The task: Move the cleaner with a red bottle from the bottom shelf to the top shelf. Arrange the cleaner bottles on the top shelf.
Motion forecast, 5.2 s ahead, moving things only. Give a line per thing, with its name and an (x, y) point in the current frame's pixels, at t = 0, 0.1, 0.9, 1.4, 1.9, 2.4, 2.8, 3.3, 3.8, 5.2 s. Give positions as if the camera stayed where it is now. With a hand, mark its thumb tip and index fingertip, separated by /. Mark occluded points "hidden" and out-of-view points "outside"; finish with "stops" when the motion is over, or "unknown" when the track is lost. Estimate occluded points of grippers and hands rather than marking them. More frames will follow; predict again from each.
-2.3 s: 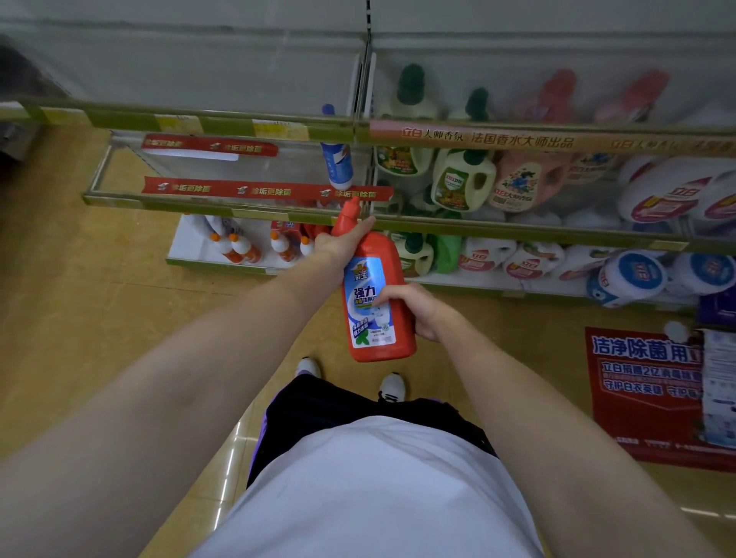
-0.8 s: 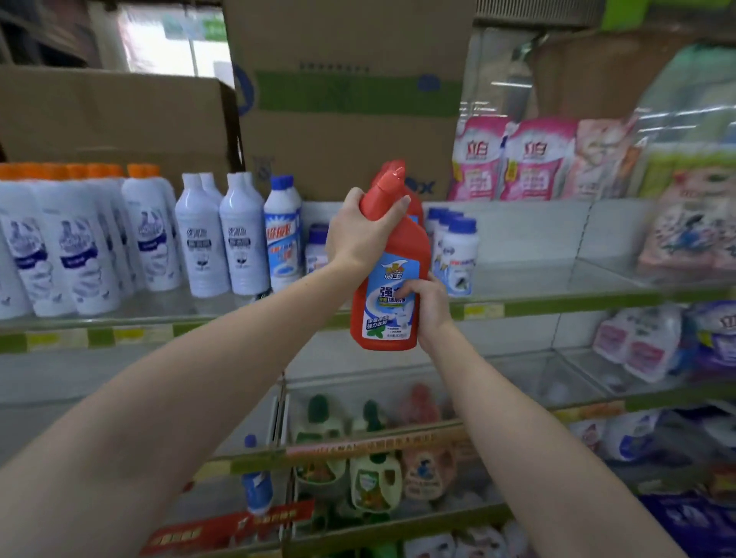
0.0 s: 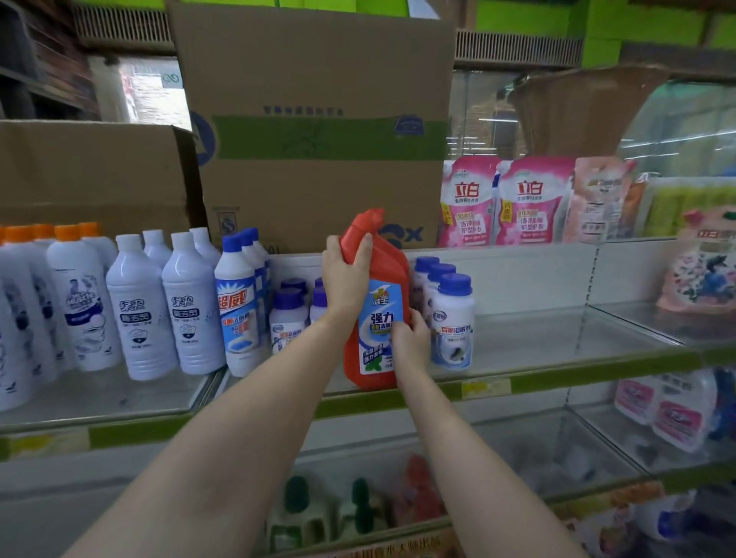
red cleaner bottle: (376, 308) (380, 305) (385, 296) stops
left hand: (372, 232)/(360, 249) (375, 234)/(365, 248) (376, 235)/(370, 246) (383, 236)/(368, 245) (323, 368)/(322, 375) (171, 430)/(169, 441) (7, 479)/(3, 491) outside (23, 397)/(14, 407) outside
right hand: (393, 324)/(393, 308) (398, 323)/(399, 306) (406, 318)/(410, 316) (404, 323)/(408, 325) (375, 387)/(375, 377) (253, 445)/(257, 442) (111, 476)/(119, 472) (32, 443)/(35, 438) (80, 394)/(76, 393) outside/(26, 336)

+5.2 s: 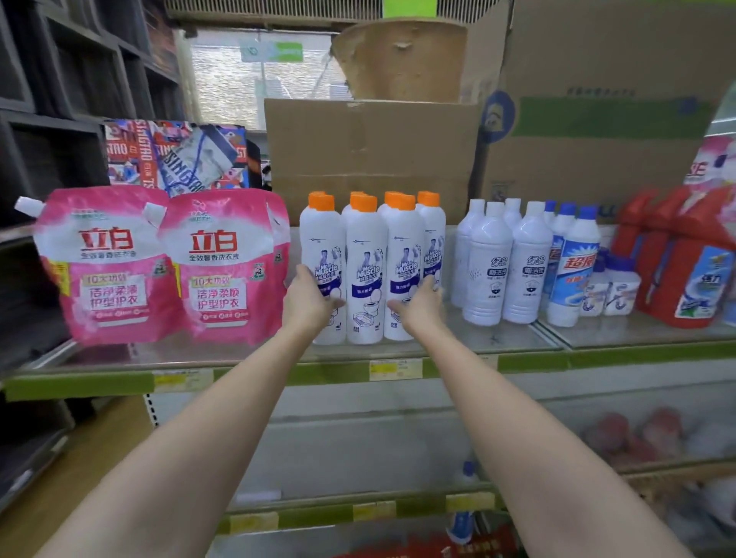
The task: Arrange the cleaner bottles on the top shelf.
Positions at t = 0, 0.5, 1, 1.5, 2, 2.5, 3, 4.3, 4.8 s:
left hand: (342, 300)/(316, 284) (342, 315)/(313, 295) (345, 316)/(318, 285) (332, 268)/(306, 241) (309, 188)/(319, 184) (330, 196)/(320, 189) (342, 198)/(322, 194) stops
right hand: (390, 301)/(422, 283) (390, 320)/(412, 305) (363, 326)/(372, 325) (357, 276)/(361, 282) (359, 179)/(359, 181) (352, 198)/(358, 196) (359, 201)/(367, 204) (360, 193)/(365, 192) (389, 189)/(396, 188)

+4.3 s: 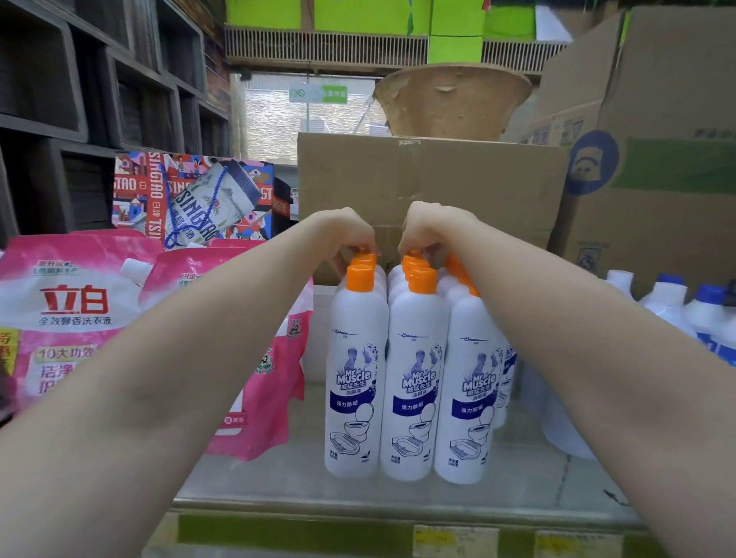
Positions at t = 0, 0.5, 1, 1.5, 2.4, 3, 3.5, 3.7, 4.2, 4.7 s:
white ribbed bottle with white cap: (600, 394) (600, 394) (600, 394) (600, 394) (600, 394) (600, 394) (627, 379) (614, 377) stops
white ribbed bottle with white cap: (676, 413) (676, 413) (676, 413) (676, 413) (676, 413) (676, 413) (717, 386) (710, 386) (703, 390) (699, 384)
left hand: (376, 259)/(366, 252) (378, 259)/(361, 250) (384, 244)/(374, 236) (475, 253)/(461, 249) (504, 240)/(495, 241) (630, 301)/(616, 281) (640, 354)/(616, 289) (622, 373)/(608, 303) (608, 381)/(612, 304) (589, 397)/(621, 315)
right hand: (408, 252)/(415, 251) (447, 249)/(456, 247) (469, 251)/(472, 247) (490, 258)/(503, 254) (535, 248)/(530, 250) (667, 312)/(653, 295) (674, 362)/(644, 304) (674, 373)/(634, 305) (667, 366)/(648, 314) (688, 373)/(654, 309)

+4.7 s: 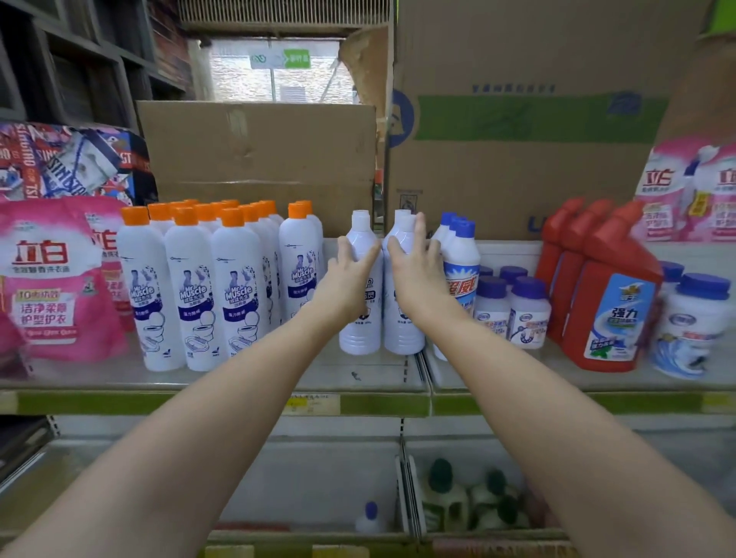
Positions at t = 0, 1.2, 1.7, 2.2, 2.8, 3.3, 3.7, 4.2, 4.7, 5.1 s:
red cleaner bottle: (613, 297) (613, 297) (613, 297) (613, 297) (613, 297) (613, 297) (618, 296) (619, 294) (667, 299) (667, 299)
left hand: (355, 308)/(376, 242) (450, 261)/(448, 241) (509, 287)/(506, 286) (494, 302)/(498, 275) (496, 306)/(499, 276) (553, 307)/(557, 296) (614, 322)/(593, 298) (612, 323)/(582, 294) (680, 297)/(670, 292) (713, 333)/(678, 325)
right hand: (417, 284)/(397, 236) (451, 286)/(464, 273) (525, 286)/(521, 284) (529, 315)/(520, 287) (533, 306)/(521, 281) (614, 306)/(604, 296) (639, 323)/(657, 291) (615, 314)/(641, 287) (708, 273)/(705, 259) (721, 291)/outside

